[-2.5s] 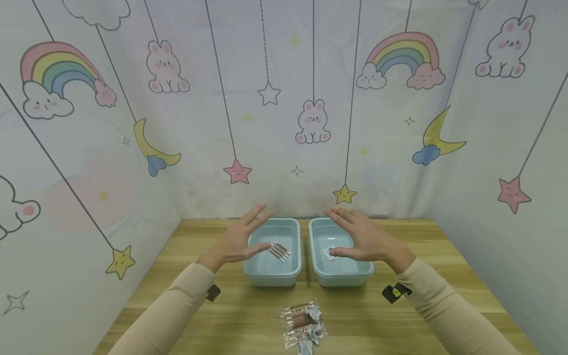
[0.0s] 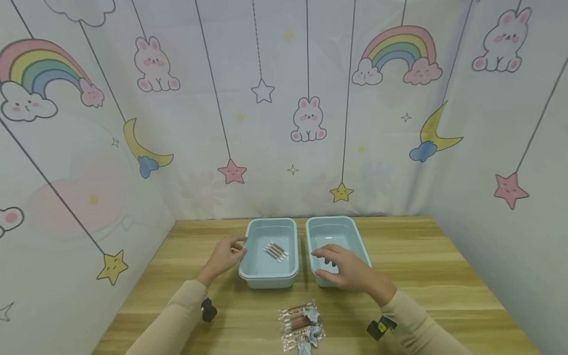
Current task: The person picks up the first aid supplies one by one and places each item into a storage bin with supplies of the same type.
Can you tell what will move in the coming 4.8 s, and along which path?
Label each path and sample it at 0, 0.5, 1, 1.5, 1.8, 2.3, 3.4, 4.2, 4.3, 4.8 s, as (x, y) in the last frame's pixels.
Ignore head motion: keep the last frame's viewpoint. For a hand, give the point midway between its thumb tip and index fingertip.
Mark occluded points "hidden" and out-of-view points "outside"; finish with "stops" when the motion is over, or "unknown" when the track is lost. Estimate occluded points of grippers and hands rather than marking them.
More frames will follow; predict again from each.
right hand: (309, 261) (304, 274) (303, 281) (300, 285) (298, 287) (292, 295) (286, 320) (287, 325) (288, 324) (287, 319)

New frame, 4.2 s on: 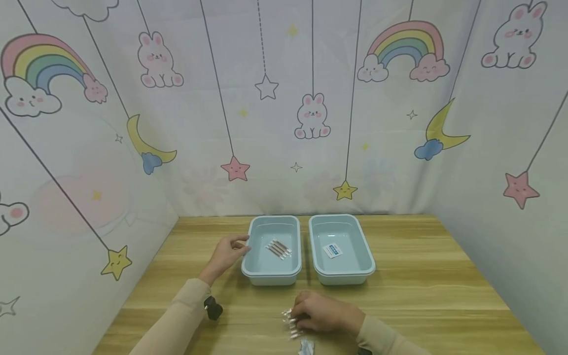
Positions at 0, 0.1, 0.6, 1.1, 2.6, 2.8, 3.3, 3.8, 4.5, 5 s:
clear pack of brown cotton swabs: (297, 319) (297, 319) (302, 318) (302, 313) (303, 292) (303, 287) (300, 281) (299, 275) (298, 271) (296, 270)
right hand: (290, 322) (291, 322) (290, 316) (290, 311) (296, 291) (296, 287) (294, 280) (294, 273) (293, 268) (292, 266)

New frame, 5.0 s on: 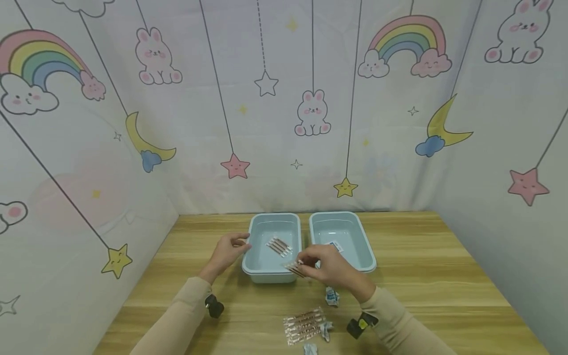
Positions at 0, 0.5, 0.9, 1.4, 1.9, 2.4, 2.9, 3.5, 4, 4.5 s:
clear pack of brown cotton swabs: (297, 268) (295, 264) (293, 258) (289, 254) (288, 249) (288, 246) (287, 244) (284, 241) stops
right hand: (293, 264) (290, 259) (287, 252) (285, 246) (282, 241) (283, 238) (281, 235) (278, 233) stops

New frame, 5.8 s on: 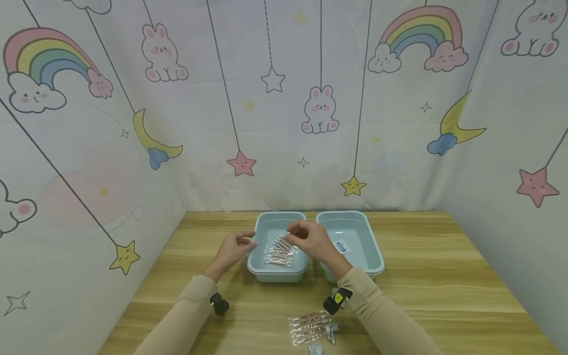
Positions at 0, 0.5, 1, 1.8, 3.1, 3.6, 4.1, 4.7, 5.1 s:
right hand: (282, 233) (283, 234) (286, 238) (289, 247) (298, 264) (300, 268) (302, 272) (302, 283) (300, 290)

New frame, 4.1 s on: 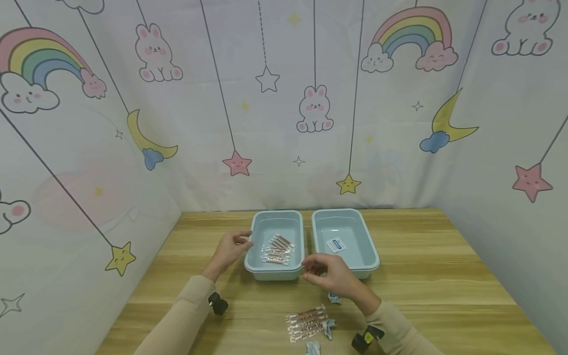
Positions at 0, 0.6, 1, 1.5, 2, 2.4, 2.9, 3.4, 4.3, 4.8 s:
right hand: (298, 270) (298, 280) (297, 287) (297, 291) (297, 296) (298, 303) (300, 309) (303, 313) (303, 310) (303, 307)

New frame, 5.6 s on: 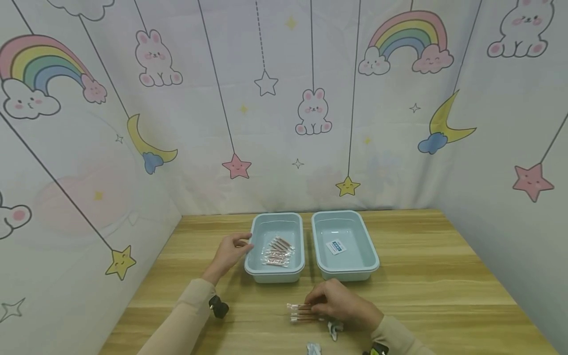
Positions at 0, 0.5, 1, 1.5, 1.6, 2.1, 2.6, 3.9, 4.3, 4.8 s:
clear pack of brown cotton swabs: (305, 313) (304, 306) (302, 295) (301, 289) (300, 287) (300, 281) (300, 277) (297, 267) (295, 263) (293, 259)
right hand: (303, 306) (302, 300) (301, 292) (300, 285) (300, 283) (300, 278) (299, 274) (296, 264) (295, 261) (292, 256)

